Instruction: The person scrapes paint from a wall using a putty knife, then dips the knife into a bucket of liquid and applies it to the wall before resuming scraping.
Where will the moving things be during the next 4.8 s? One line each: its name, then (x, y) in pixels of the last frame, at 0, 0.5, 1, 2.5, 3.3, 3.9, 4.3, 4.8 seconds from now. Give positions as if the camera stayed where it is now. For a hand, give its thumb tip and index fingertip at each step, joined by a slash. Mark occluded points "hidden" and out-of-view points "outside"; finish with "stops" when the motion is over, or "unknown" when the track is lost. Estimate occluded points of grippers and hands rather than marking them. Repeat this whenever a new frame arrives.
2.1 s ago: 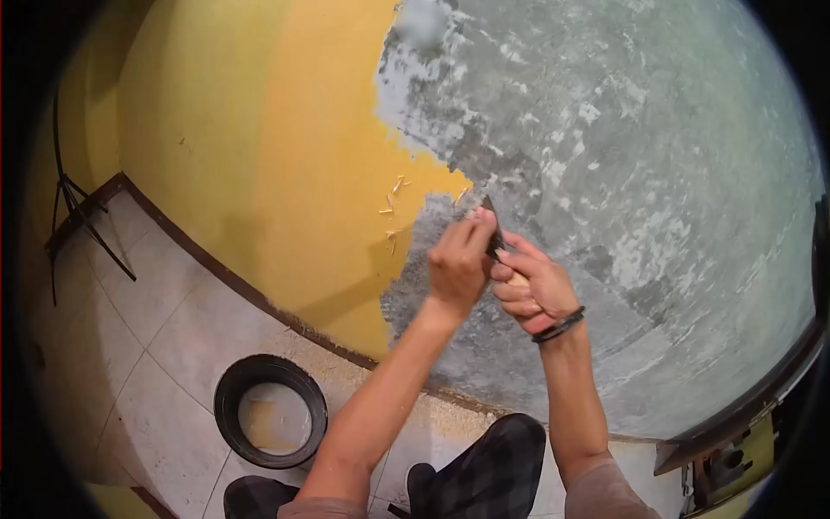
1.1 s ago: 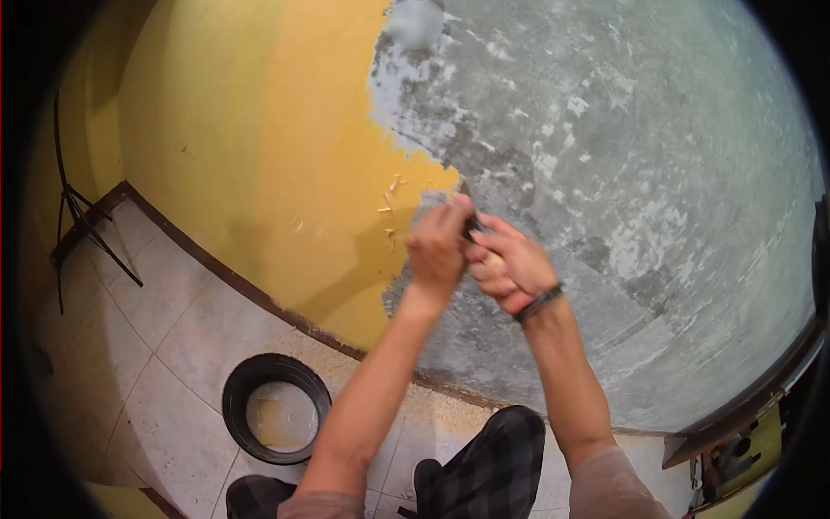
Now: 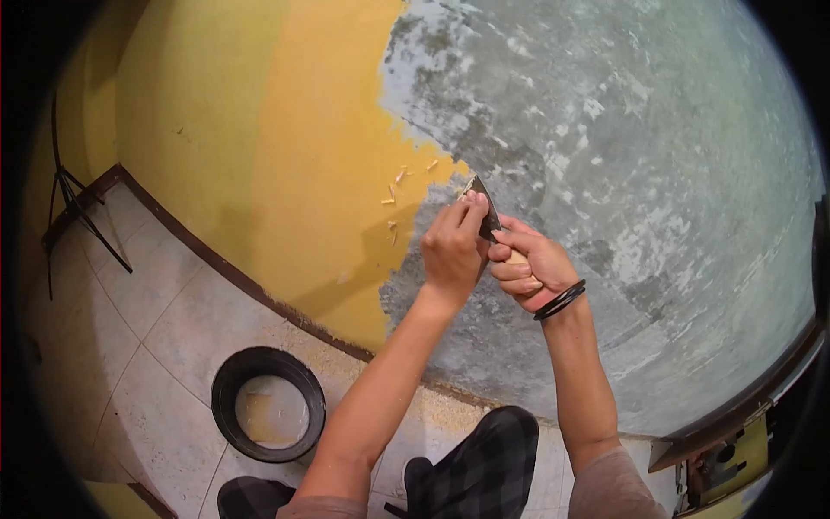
putty knife with wooden handle: (493, 230) (477, 209) (499, 226) (478, 206) (472, 224) (479, 222) (468, 214) (471, 220)
left hand: (486, 212)/(478, 195) (477, 198)/(471, 185) (486, 222)/(487, 193) (467, 193)/(463, 186) (456, 215)/(455, 187) (467, 216)/(465, 185) (460, 198)/(458, 192) (464, 202)/(463, 192)
right hand: (494, 227)/(481, 214) (488, 209)/(475, 201) (509, 231)/(492, 210) (484, 240)/(485, 203) (478, 228)/(470, 214) (484, 224)/(468, 200) (472, 220)/(459, 202) (473, 223)/(463, 204)

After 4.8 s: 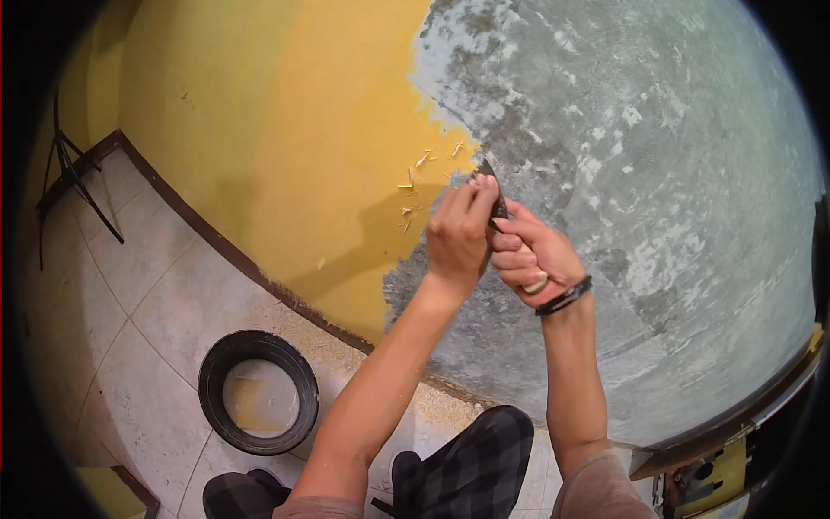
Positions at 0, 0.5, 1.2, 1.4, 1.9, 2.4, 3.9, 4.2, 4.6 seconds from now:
putty knife with wooden handle: (499, 215) (486, 215) (495, 236) (475, 216) (517, 242) (490, 197) (493, 200) (492, 196) (480, 190)
left hand: (493, 196)/(493, 184) (488, 208)/(483, 194) (486, 223)/(485, 208) (477, 204)/(477, 188) (510, 223)/(508, 212) (495, 183)/(488, 177) (493, 181)/(483, 174) (480, 174)/(476, 175) (498, 180)/(473, 175)
right hand: (502, 219)/(491, 197) (488, 224)/(481, 206) (494, 238)/(486, 218) (479, 225)/(470, 212) (516, 246)/(510, 229) (499, 202)/(495, 190) (490, 198)/(487, 189) (494, 205)/(494, 195) (481, 194)/(478, 184)

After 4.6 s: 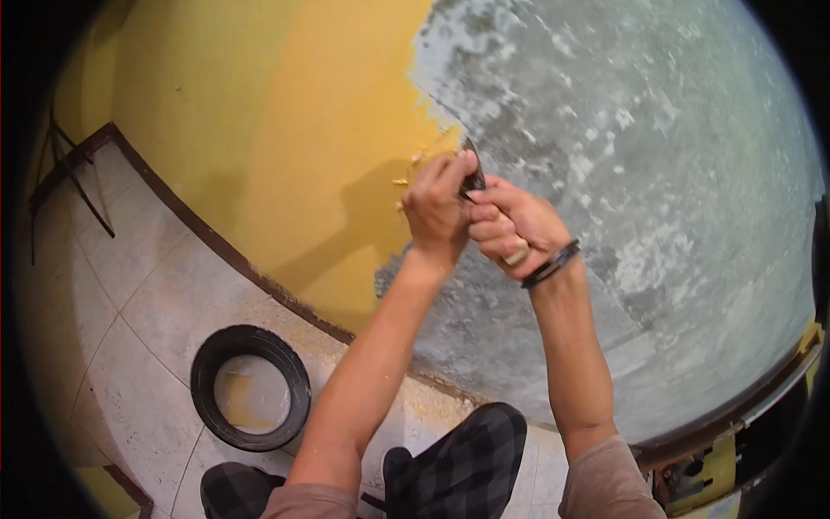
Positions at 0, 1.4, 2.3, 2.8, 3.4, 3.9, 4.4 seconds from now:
putty knife with wooden handle: (476, 187) (473, 198) (473, 204) (467, 200) (482, 193) (487, 189) (478, 180)
left hand: (493, 177)/(469, 172) (478, 180)/(469, 179) (486, 194)/(471, 192) (465, 183)/(459, 174) (482, 190)/(472, 160) (486, 182)/(479, 160) (477, 175)/(469, 168)
right hand: (476, 191)/(474, 181) (481, 208)/(470, 191) (476, 210)/(472, 197) (470, 206)/(464, 193) (486, 200)/(480, 187) (489, 194)/(486, 182) (478, 188)/(478, 177)

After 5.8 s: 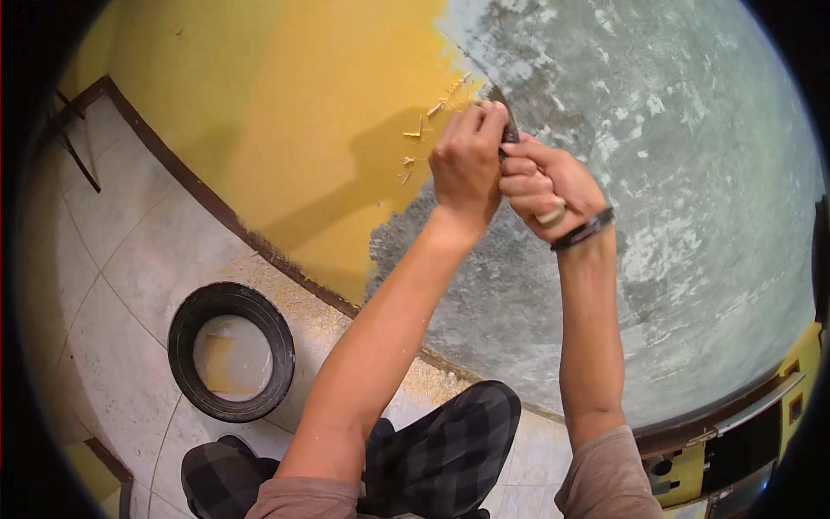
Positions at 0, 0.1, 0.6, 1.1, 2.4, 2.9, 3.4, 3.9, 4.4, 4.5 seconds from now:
putty knife with wooden handle: (510, 140) (496, 124) (510, 164) (483, 153) (491, 140) (476, 129) (496, 179) (469, 159) (468, 163) (482, 173)
left hand: (507, 124)/(499, 122) (496, 118)/(490, 115) (502, 143)/(496, 140) (484, 139)/(475, 135) (496, 135)/(486, 124) (469, 123)/(469, 125) (489, 159)/(485, 154) (466, 143)/(462, 150) (470, 150)/(464, 152) (479, 149)/(465, 143)
right hand: (511, 135)/(522, 142) (497, 120)/(506, 130) (506, 159)/(520, 170) (487, 161)/(496, 155) (490, 144)/(498, 141) (475, 135)/(497, 146) (487, 179)/(499, 180) (466, 169)/(477, 165) (464, 174)/(476, 166) (473, 172)/(481, 165)

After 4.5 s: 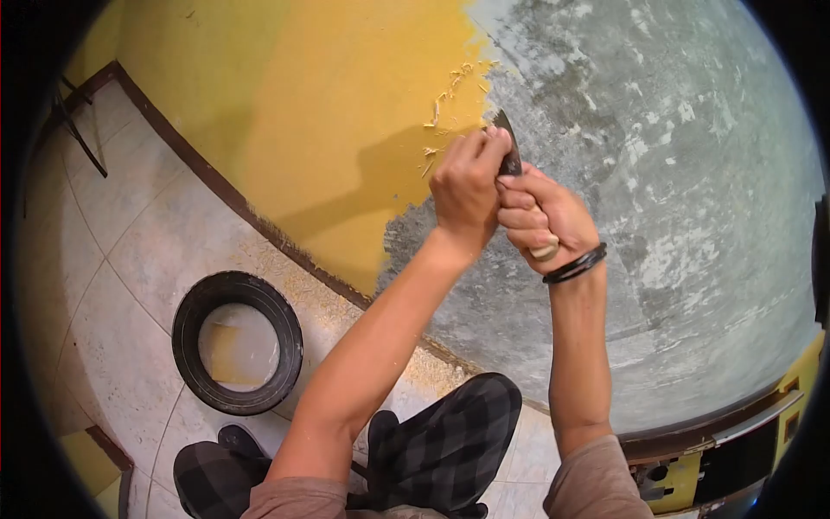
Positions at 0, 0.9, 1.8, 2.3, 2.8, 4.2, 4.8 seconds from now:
putty knife with wooden handle: (511, 170) (512, 160) (496, 176) (488, 176) (481, 179) (475, 202) (480, 276)
left hand: (508, 145)/(493, 138) (508, 139)/(502, 128) (496, 162)/(496, 159) (488, 158)/(482, 157) (483, 162)/(480, 162) (475, 182)/(468, 173) (468, 276)/(473, 245)
right hand: (502, 170)/(511, 162) (507, 157)/(526, 162) (494, 193)/(507, 187) (482, 193)/(491, 181) (479, 192)/(488, 183) (472, 212)/(476, 208) (478, 285)/(478, 274)

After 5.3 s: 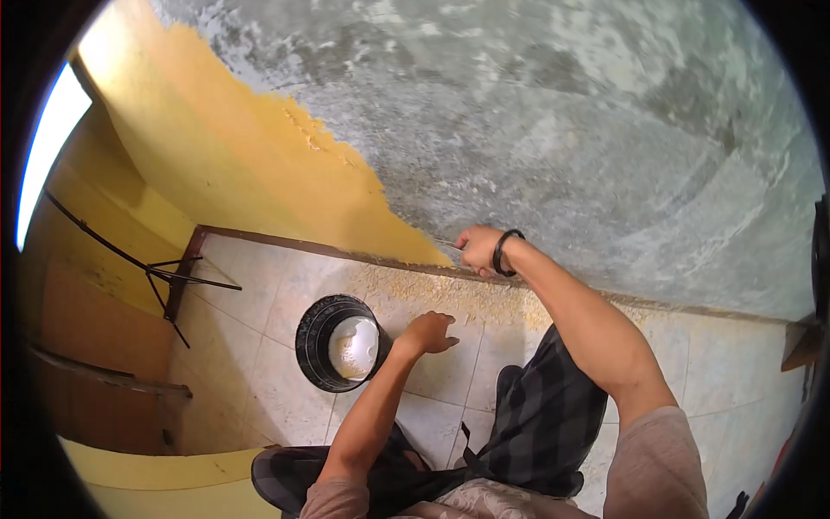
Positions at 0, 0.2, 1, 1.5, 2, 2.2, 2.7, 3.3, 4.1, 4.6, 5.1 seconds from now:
putty knife with wooden handle: (458, 245) (466, 226) (365, 287) (348, 346) (336, 323) (338, 311) (346, 292) (362, 276) (375, 270) (376, 264) (378, 262)
left hand: (456, 342)/(450, 323) (464, 340)/(457, 319) (450, 343)/(440, 333) (450, 345)/(449, 329) (472, 337)/(470, 322) (479, 332)/(476, 322) (466, 421)/(466, 420) (481, 442)/(487, 437) (468, 478)/(469, 472) (465, 483)/(463, 478) (469, 484)/(460, 483)
right hand: (469, 258)/(465, 261) (470, 246)/(464, 239) (378, 292)/(371, 286) (360, 359)/(358, 356) (352, 331)/(349, 330) (348, 317)/(340, 310) (355, 298)/(349, 287) (369, 281)/(365, 274) (376, 275)/(373, 268) (383, 269)/(381, 263) (391, 267)/(389, 264)

